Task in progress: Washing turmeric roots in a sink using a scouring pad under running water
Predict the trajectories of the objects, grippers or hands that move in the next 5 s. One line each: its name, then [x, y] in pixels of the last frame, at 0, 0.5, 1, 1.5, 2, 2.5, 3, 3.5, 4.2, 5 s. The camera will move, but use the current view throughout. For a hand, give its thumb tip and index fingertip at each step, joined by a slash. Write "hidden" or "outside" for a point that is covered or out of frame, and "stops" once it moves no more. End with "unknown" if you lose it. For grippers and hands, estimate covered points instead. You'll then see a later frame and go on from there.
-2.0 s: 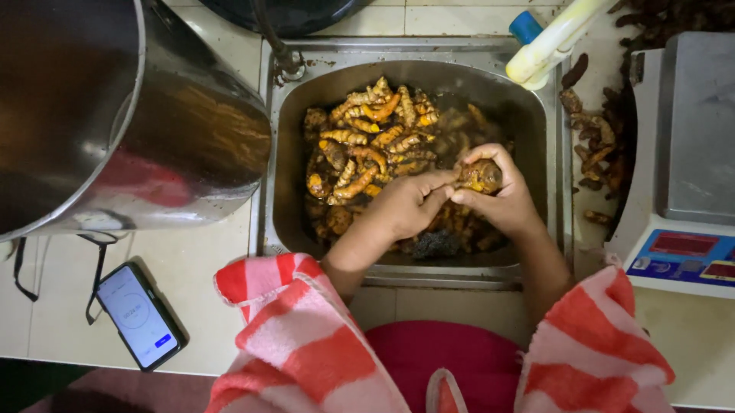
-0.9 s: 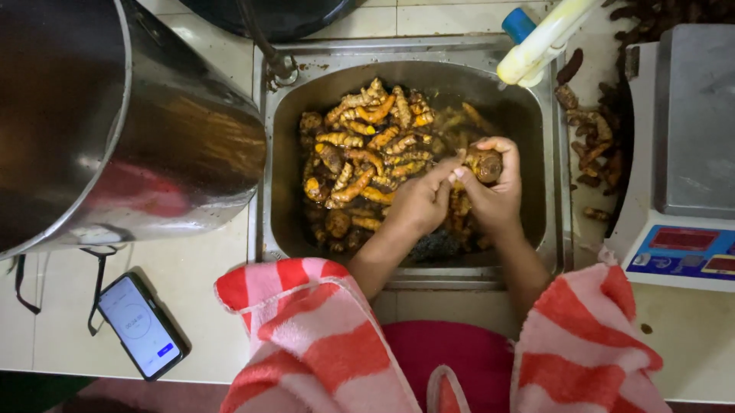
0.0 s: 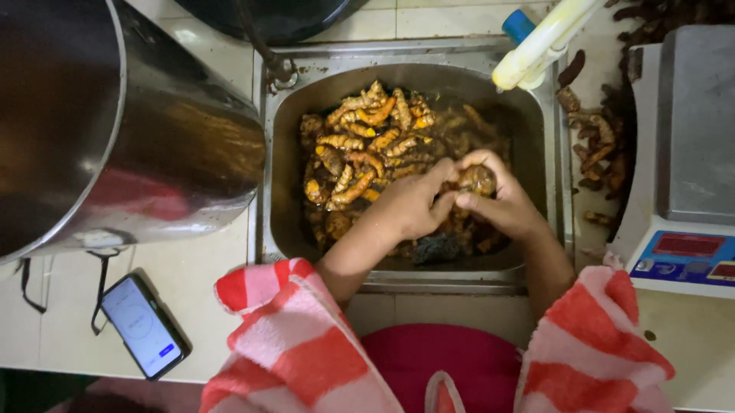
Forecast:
round turmeric bulb: [477, 180] [483, 174] [486, 172] [490, 174] [483, 170] [475, 164] [467, 138] [470, 165] [454, 207] [460, 175]
left hand: [458, 197]/[454, 180] [470, 193]/[468, 169] [471, 191]/[470, 166] [474, 186]/[470, 165] [465, 185]/[467, 165] [446, 151]/[452, 159] [426, 188]/[424, 173] [436, 185]/[443, 159] [433, 215]/[434, 186] [443, 188]/[436, 188]
right hand: [456, 199]/[463, 163] [465, 194]/[477, 159] [468, 193]/[480, 159] [471, 185]/[485, 158] [469, 183]/[483, 152] [460, 173]/[473, 148] [457, 152]/[471, 132] [483, 139]/[455, 168] [448, 232]/[449, 187] [439, 182]/[464, 150]

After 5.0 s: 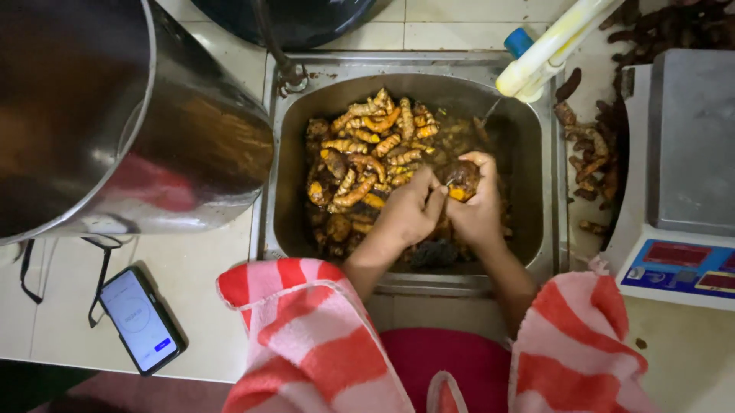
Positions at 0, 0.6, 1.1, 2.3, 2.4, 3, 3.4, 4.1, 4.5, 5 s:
round turmeric bulb: [462, 179] [463, 179] [467, 177] [475, 170] [472, 170] [469, 185] [472, 182] [465, 169] [461, 163] [458, 175]
left hand: [445, 191]/[438, 191] [448, 192]/[442, 198] [448, 182]/[447, 183] [450, 195]/[453, 191] [449, 193]/[453, 189] [449, 195]/[455, 189] [447, 192]/[455, 193] [425, 185]/[430, 184] [420, 171]/[430, 161] [434, 190]/[442, 168]
right hand: [441, 186]/[466, 155] [442, 192]/[470, 156] [447, 185]/[473, 156] [458, 181]/[468, 145] [456, 184]/[462, 148] [449, 206]/[451, 169] [445, 197]/[458, 160] [459, 152]/[463, 125] [444, 182]/[455, 143] [439, 195]/[448, 155]

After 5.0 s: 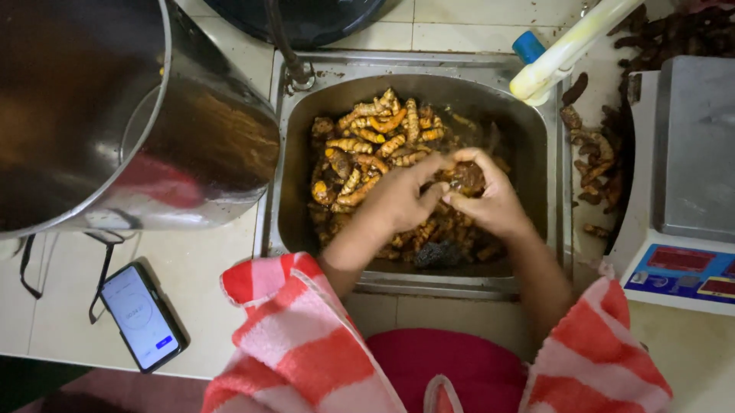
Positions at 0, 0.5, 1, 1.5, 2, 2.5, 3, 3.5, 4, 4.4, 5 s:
round turmeric bulb: [464, 178] [476, 163] [475, 170] [476, 171] [480, 169] [486, 169] [492, 169] [492, 168] [492, 167] [492, 166] hidden
dark steel scouring pad: [439, 256] [439, 256] [439, 256] [454, 233] [470, 207] [489, 179] [488, 170] [486, 161] hidden hidden hidden
left hand: [441, 192]/[450, 171] [447, 178]/[458, 151] [448, 182]/[456, 172] [443, 254]/[446, 245] [434, 260]/[445, 245] [489, 190]/[484, 174] [458, 163]/[445, 135] [478, 180]/[473, 161] [487, 167]/[481, 154] [452, 161]/[459, 134] [485, 152]/[477, 141]
right hand: [445, 198]/[455, 158] [457, 189]/[477, 140] [454, 176]/[470, 156] [508, 148]/[474, 155] [496, 144]/[475, 159] [475, 161]/[461, 169] [513, 153]/[485, 154] [471, 150]/[460, 157] [465, 155]/[459, 154] [506, 147]/[500, 152] [480, 152]/[473, 159]

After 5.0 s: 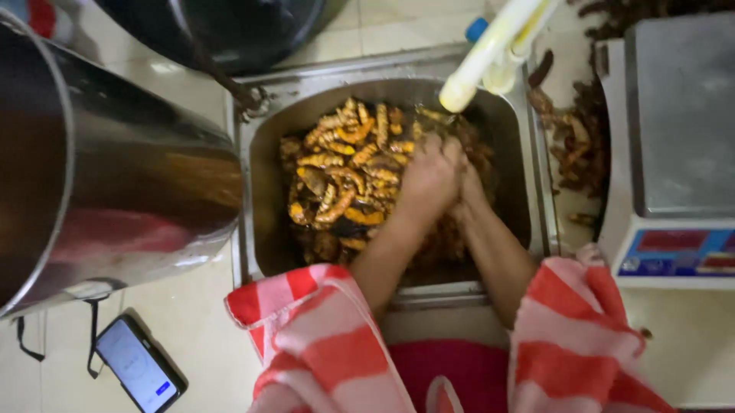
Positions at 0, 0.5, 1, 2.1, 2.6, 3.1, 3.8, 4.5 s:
left hand: [460, 153]/[450, 143] [473, 162]/[461, 154] [435, 182]/[443, 158] [460, 126]/[446, 123] [457, 162]/[451, 125] [442, 121]/[429, 116] [469, 151]/[455, 149] [434, 126]/[425, 119]
right hand: [460, 150]/[454, 158] [458, 155]/[452, 163] [492, 142]/[459, 150] [469, 147]/[463, 151] [467, 143]/[463, 151] [464, 152]/[472, 144] [471, 142]/[453, 149] [463, 146]/[455, 146]

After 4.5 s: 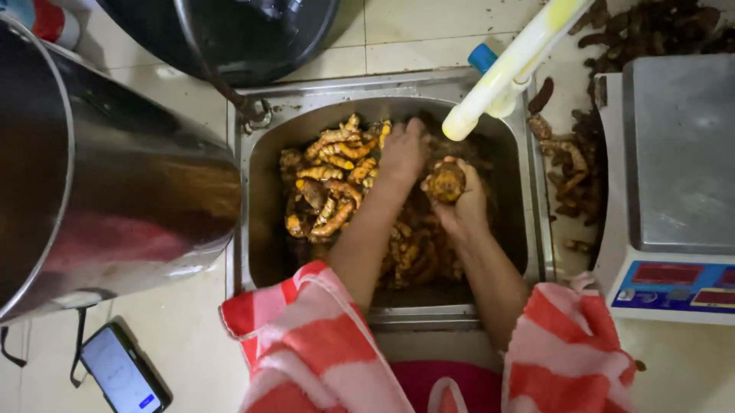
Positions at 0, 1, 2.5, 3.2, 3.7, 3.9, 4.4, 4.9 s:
round turmeric bulb: [446, 182] hidden [441, 177] [440, 176] [439, 175] [438, 174] [433, 180] [428, 187]
dark steel scouring pad: hidden hidden hidden [444, 155] [446, 157] [447, 157] [449, 159] [413, 182]
left hand: [430, 138]/[421, 131] [460, 181]/[449, 175] [443, 136]/[428, 136] [458, 179]/[455, 157] [438, 156]/[433, 142] [425, 144]/[413, 136] [464, 181]/[462, 170] [394, 192]/[390, 185]
right hand: [458, 159]/[449, 159] [461, 162]/[449, 168] [450, 153]/[442, 160] [452, 159]/[448, 162] [445, 158]/[440, 150] [454, 147]/[442, 150] [468, 149]/[441, 155] [431, 163]/[429, 162]

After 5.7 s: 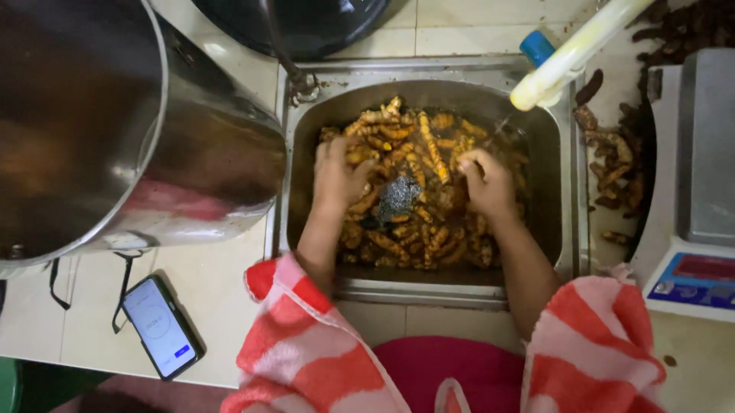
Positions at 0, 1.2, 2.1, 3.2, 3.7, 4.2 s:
dark steel scouring pad: [399, 196] hidden hidden hidden [453, 149] [476, 149]
slender turmeric root: [464, 161] hidden hidden hidden [483, 157] hidden
left hand: [372, 165]/[352, 143] [498, 132]/[483, 130] [496, 145]/[474, 136] [496, 171]/[493, 158] [452, 106]/[444, 99] [489, 180]/[496, 141]
right hand: [462, 162]/[458, 161] [482, 151]/[462, 177] [493, 144]/[460, 157] [494, 148]/[459, 166] [507, 141]/[471, 149] [494, 142]/[472, 161]

